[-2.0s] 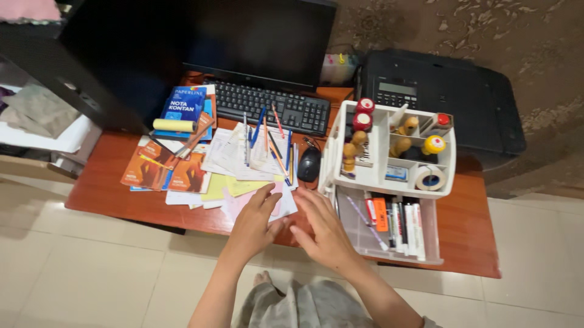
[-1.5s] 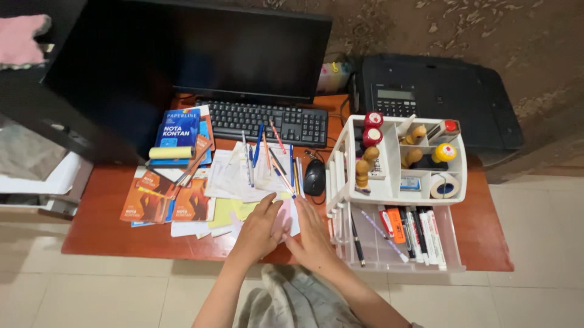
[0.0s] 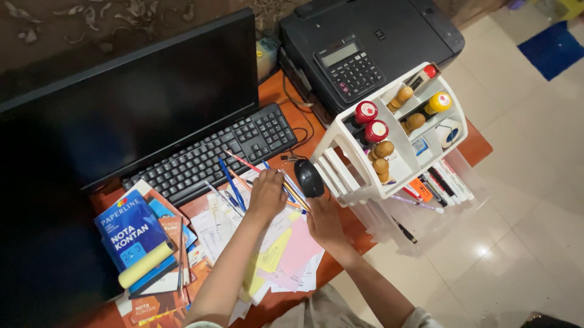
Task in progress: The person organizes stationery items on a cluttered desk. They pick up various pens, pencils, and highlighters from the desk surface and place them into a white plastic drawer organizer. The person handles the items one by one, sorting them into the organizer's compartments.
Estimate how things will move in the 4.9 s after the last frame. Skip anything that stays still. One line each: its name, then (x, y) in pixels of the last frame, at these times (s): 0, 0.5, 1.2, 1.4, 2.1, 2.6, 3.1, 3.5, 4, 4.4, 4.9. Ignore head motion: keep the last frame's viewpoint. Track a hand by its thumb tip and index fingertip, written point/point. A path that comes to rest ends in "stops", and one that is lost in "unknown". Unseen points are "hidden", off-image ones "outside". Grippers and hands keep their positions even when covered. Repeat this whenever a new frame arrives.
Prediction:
gold pen: (295, 195) (293, 197) (294, 214) (312, 227) (401, 230) (433, 221) (434, 207) (431, 198) (428, 215) (409, 215) (405, 220)
left hand: (286, 193)/(282, 173) (280, 189)/(284, 177) (273, 199)/(271, 184) (286, 209)/(282, 188) (372, 242)/(371, 231) (428, 260)/(415, 251) (444, 246)/(432, 234) (436, 230)/(427, 217) (435, 241)/(428, 233) (432, 235)/(427, 229) (434, 234)/(430, 226)
right hand: (309, 214)/(307, 199) (304, 214)/(306, 212) (314, 243)/(310, 231) (333, 259)/(328, 247) (428, 221)/(419, 214) (436, 204)/(433, 177) (428, 212)/(423, 188) (433, 204)/(428, 184) (434, 221)/(427, 220) (410, 220)/(402, 217) (416, 224)/(404, 219)

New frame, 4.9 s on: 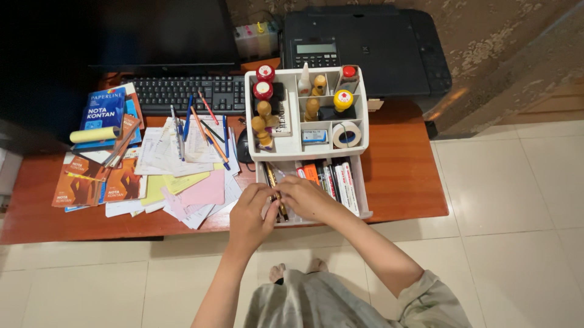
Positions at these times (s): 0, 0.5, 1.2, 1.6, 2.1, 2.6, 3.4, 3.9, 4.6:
gold pen: (276, 191) (263, 182) stops
left hand: (277, 203)/(274, 192) (297, 208)/(289, 196) (320, 203)/(307, 189) (285, 190)/(274, 172) (205, 188)/(180, 152) (193, 189)/(175, 155) (195, 182)/(178, 151) (186, 162)/(175, 132) (188, 134)/(183, 130)
right hand: (283, 201)/(276, 191) (319, 197)/(314, 192) (430, 20)/(433, 0) (297, 117)/(303, 81) (200, 198)/(202, 156) (192, 187)/(200, 153) (191, 179)/(199, 148) (181, 158)/(192, 131) (189, 148)/(195, 126)

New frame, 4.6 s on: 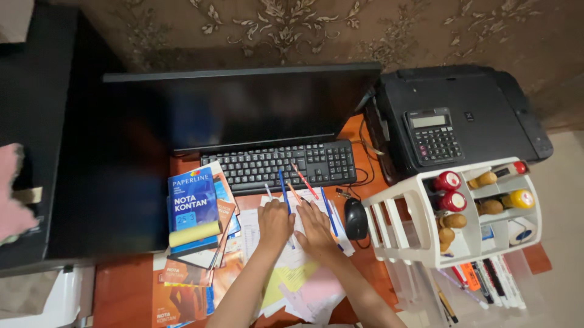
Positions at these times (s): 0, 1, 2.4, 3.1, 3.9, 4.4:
solid blue pen: (284, 190) (282, 210) (329, 246) (416, 281) (467, 293) (486, 298)
left hand: (293, 216)/(285, 212) (264, 232)/(260, 234) (316, 227)/(310, 200) (412, 287)/(394, 248) (464, 323)/(464, 298) (479, 324)/(474, 307)
right hand: (297, 233)/(299, 207) (301, 210)/(299, 196) (354, 289)/(346, 274) (437, 324)/(426, 306) outside/(457, 312) outside/(484, 324)

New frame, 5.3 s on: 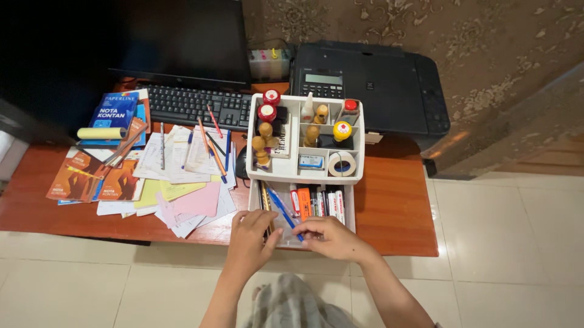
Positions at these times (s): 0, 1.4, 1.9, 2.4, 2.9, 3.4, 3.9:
solid blue pen: (285, 214) (265, 208) stops
left hand: (279, 231)/(275, 215) (284, 229)/(278, 210) (286, 230)/(283, 210) (275, 238)/(259, 210) (248, 237)/(221, 201) (186, 230)/(162, 189) (171, 222)/(150, 182)
right hand: (305, 246)/(295, 235) (291, 221)/(288, 213) (297, 223)/(292, 203) (301, 230)/(299, 199) (268, 230)/(271, 193) (194, 224)/(202, 186) (171, 213)/(180, 176)

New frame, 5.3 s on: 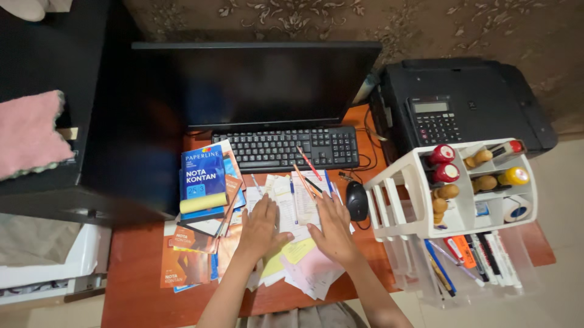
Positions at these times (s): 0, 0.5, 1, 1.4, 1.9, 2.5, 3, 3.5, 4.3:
peach-orange pencil: (304, 182) (304, 182) (304, 182) (303, 181) (300, 183) (307, 201) (320, 230) (365, 253) (463, 295)
left hand: (291, 238)/(272, 202) (292, 231)/(278, 202) (305, 215)/(299, 193) (305, 208)/(300, 190) (291, 192)/(290, 173) (298, 220)/(298, 214) (323, 255)/(320, 249) (374, 272)/(372, 277) (454, 296)/(449, 289)
right hand: (310, 226)/(319, 197) (308, 219)/(315, 194) (319, 192)/(319, 176) (312, 188)/(314, 186) (304, 188)/(305, 187) (309, 203)/(309, 186) (323, 233)/(319, 225) (376, 261)/(368, 256) (453, 288)/(445, 274)

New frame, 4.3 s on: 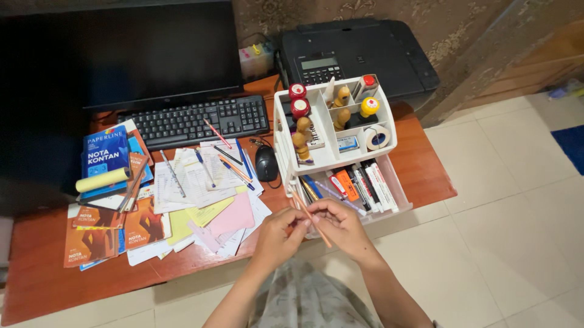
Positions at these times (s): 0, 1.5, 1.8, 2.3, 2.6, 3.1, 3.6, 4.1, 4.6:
peach-orange pencil: (311, 219) (345, 205) (341, 202) (342, 204) (330, 198) (330, 203) stops
left hand: (307, 223)/(305, 218) (344, 217)/(336, 207) (339, 213)/(332, 203) (336, 210)/(330, 202) (337, 211)/(329, 203) (334, 206)/(328, 198) (327, 205)/(311, 188) (260, 221)/(240, 199) (207, 233)/(186, 208)
right hand: (314, 219)/(309, 208) (355, 205)/(347, 204) (350, 203)/(343, 200) (356, 205)/(346, 200) (348, 212)/(338, 207) (349, 206)/(341, 199) (355, 200)/(347, 175) (283, 220)/(277, 192) (227, 220)/(228, 192)

